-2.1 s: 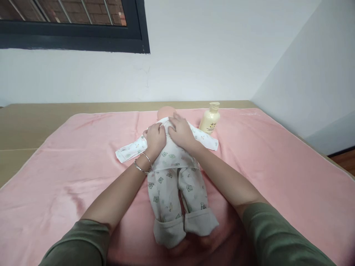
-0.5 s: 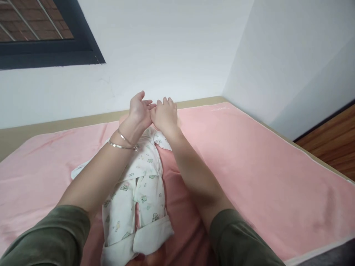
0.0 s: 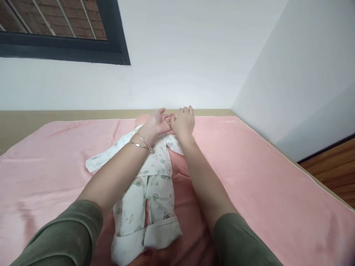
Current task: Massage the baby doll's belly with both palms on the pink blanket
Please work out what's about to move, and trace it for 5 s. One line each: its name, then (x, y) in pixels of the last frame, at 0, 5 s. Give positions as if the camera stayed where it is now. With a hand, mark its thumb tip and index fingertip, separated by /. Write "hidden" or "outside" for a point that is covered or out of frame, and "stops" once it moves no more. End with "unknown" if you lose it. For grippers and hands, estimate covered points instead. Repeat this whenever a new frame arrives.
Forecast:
right hand: (174, 114)/(178, 111) outside

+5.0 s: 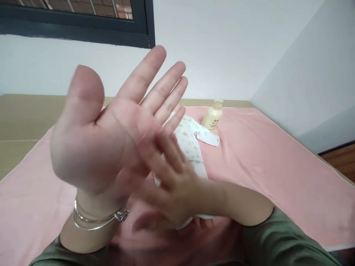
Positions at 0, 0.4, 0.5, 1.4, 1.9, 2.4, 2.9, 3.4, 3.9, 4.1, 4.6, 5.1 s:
baby doll in white patterned pajamas: (186, 151) (186, 151) (186, 151) (176, 152) (177, 147) (179, 148) (179, 147) (179, 147) (180, 147) (179, 149) stops
left hand: (92, 71)/(182, 52) (211, 117)/(233, 116) (199, 105)/(223, 108) (167, 124)/(170, 119) (167, 121)/(169, 118) (167, 123)/(170, 118) (167, 122)/(169, 117) (167, 122)/(170, 117) (167, 122)/(169, 117) (167, 123)/(170, 118) (167, 124)/(170, 119) (170, 125)/(167, 115)
right hand: (137, 219)/(120, 178) (201, 141)/(170, 100) (199, 111)/(184, 88) (177, 125)/(182, 118) (174, 122)/(175, 114) (176, 123)/(175, 120) (175, 124)/(178, 123) (175, 123)/(177, 123) (175, 123)/(175, 119) (176, 123)/(176, 116) (174, 127)/(176, 116) (176, 123)/(180, 115)

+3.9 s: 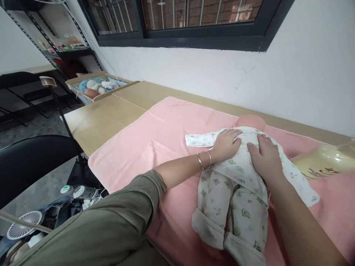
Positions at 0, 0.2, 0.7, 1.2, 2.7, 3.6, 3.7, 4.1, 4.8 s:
baby doll in white patterned pajamas: (240, 171) (237, 172) (234, 173) (233, 172) (233, 173) (235, 174) (234, 173) (233, 174) (231, 172)
left hand: (239, 137)/(244, 133) (238, 139)/(244, 135) (238, 140)/(243, 136) (240, 143)/(242, 130) (240, 142)/(243, 133) (247, 147)/(249, 146) (246, 146)/(248, 147) (242, 143)/(241, 146) (243, 140)/(241, 145)
right hand: (250, 143)/(250, 139) (250, 144)/(252, 136) (245, 147)/(253, 136) (250, 144)/(259, 137) (250, 145)/(244, 135) (252, 144)/(258, 137) (251, 144)/(257, 137) (251, 144)/(249, 147) (247, 144)/(249, 142)

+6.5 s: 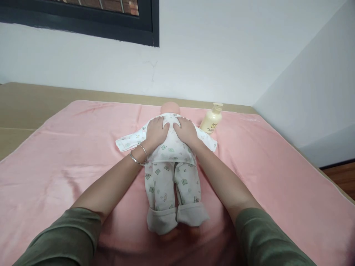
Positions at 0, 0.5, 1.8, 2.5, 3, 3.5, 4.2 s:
left hand: (167, 122)/(164, 117) (167, 123)/(164, 119) (166, 123)/(165, 121) (167, 123)/(165, 127) (166, 121)/(165, 125) (171, 126)/(170, 127) (167, 122)/(167, 122)
right hand: (174, 122)/(175, 120) (175, 123)/(175, 120) (172, 127)/(174, 122) (172, 123)/(174, 123) (172, 131)/(173, 127) (174, 121)/(176, 120) (173, 122)/(174, 119)

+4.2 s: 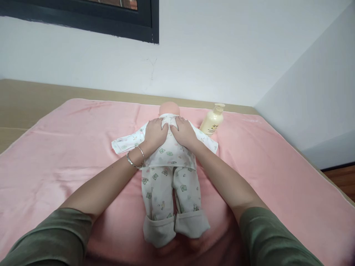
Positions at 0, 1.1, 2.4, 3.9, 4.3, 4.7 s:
left hand: (166, 123)/(166, 123) (166, 127)/(168, 131) (166, 125)/(168, 123) (164, 127)/(165, 119) (166, 126)/(168, 120) (165, 123)/(166, 122)
right hand: (171, 123)/(173, 119) (172, 128)/(174, 123) (172, 124)/(173, 122) (169, 127)/(172, 122) (170, 125)/(174, 120) (170, 131)/(172, 123)

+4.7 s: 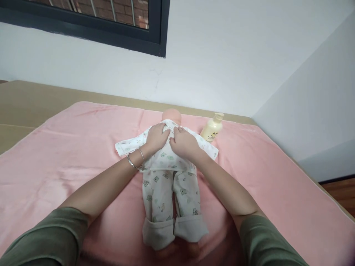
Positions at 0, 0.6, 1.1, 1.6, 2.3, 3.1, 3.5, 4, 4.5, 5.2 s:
left hand: (168, 128)/(169, 128) (167, 130)/(169, 131) (168, 133)/(169, 132) (169, 142)/(168, 132) (171, 136)/(170, 129) (170, 139)/(171, 131) (168, 138)/(168, 130) (168, 131)/(169, 134) (169, 133)/(170, 136) (169, 134)/(170, 136)
right hand: (172, 136)/(174, 129) (172, 132)/(178, 136) (174, 131)/(177, 133) (175, 138)/(181, 129) (175, 132)/(179, 130) (174, 136)/(177, 130) (174, 135)/(176, 130) (174, 136)/(176, 136) (174, 134)/(177, 138) (173, 138)/(174, 135)

